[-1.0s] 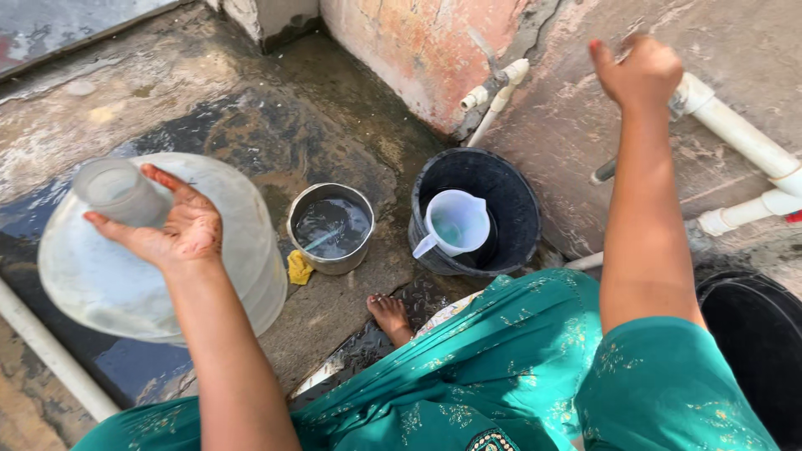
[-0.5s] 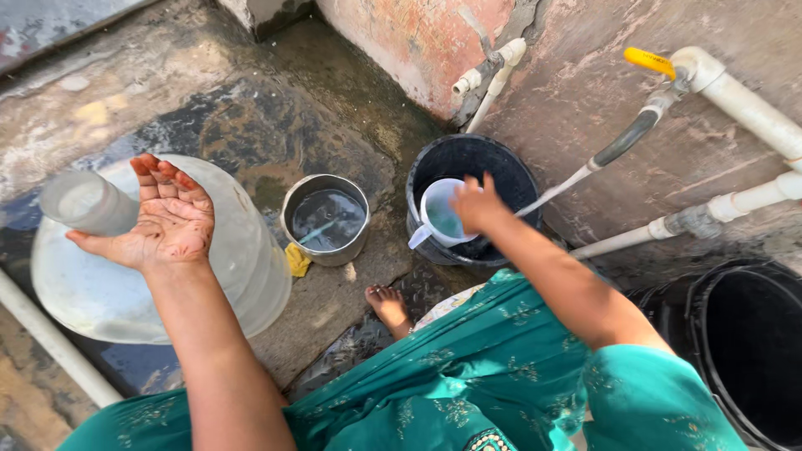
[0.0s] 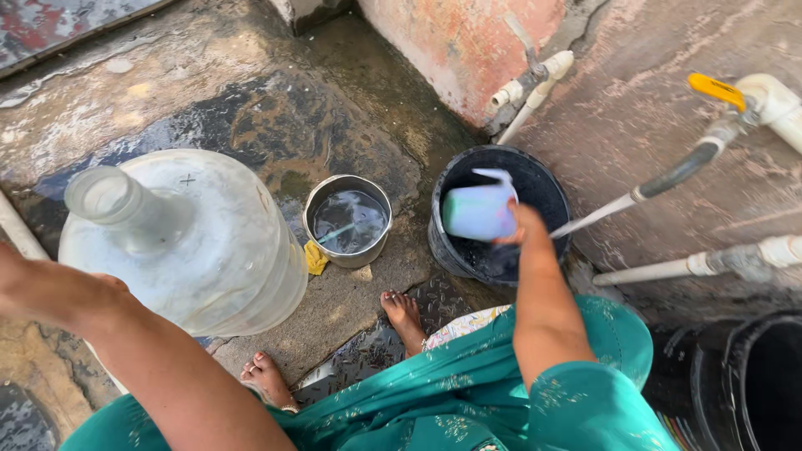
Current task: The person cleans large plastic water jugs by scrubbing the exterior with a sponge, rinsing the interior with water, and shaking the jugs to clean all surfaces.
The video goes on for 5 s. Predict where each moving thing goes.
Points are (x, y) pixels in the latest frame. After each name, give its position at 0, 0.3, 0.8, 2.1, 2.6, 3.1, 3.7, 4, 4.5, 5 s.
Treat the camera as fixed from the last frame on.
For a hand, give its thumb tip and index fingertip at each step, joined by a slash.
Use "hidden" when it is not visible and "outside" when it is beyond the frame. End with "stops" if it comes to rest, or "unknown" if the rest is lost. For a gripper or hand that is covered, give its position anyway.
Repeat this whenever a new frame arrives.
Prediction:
large clear plastic water jug: (186, 244) (187, 246) (172, 265) (45, 395) (45, 395) (45, 395) (45, 395) (45, 395) outside outside
white plastic mug: (479, 210) (475, 228) (526, 188) (131, 274) (151, 356) (63, 294) (340, 222) (469, 235) (465, 279) (465, 279)
left hand: outside (139, 183)/(50, 189) (179, 178)/(130, 167) (183, 238)/(121, 219) (262, 270)/(242, 232) (161, 222)/(116, 196) (131, 259)/(160, 245) (191, 286)/(211, 278) (224, 319)/(244, 319) (96, 331)/(131, 275)
right hand: (504, 196)/(494, 200) (497, 210)/(499, 219) (509, 174)/(525, 179) (160, 217)/(180, 163) (178, 274)/(219, 215) (96, 221)/(110, 151) (363, 201)/(388, 168) (474, 231)/(490, 210) outside outside

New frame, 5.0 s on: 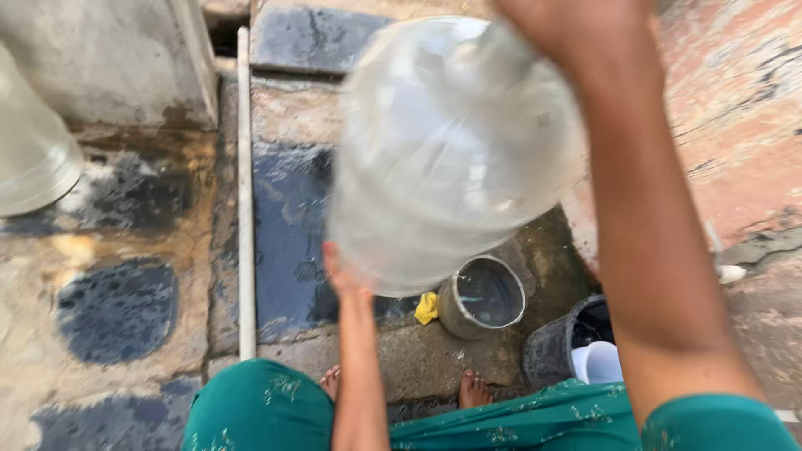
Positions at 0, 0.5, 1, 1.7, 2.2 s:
large clear plastic water jug: (445, 157) (464, 152) (498, 218) (582, 114) (419, 252)
left hand: (331, 245)/(342, 225) (320, 241)/(336, 219) (351, 132)/(307, 121) (393, 182)/(306, 75) (341, 171)/(277, 179)
right hand: outside (515, 2)/outside (648, 201)/(589, 219) (639, 200)/(625, 182) (535, 256)/(519, 275)

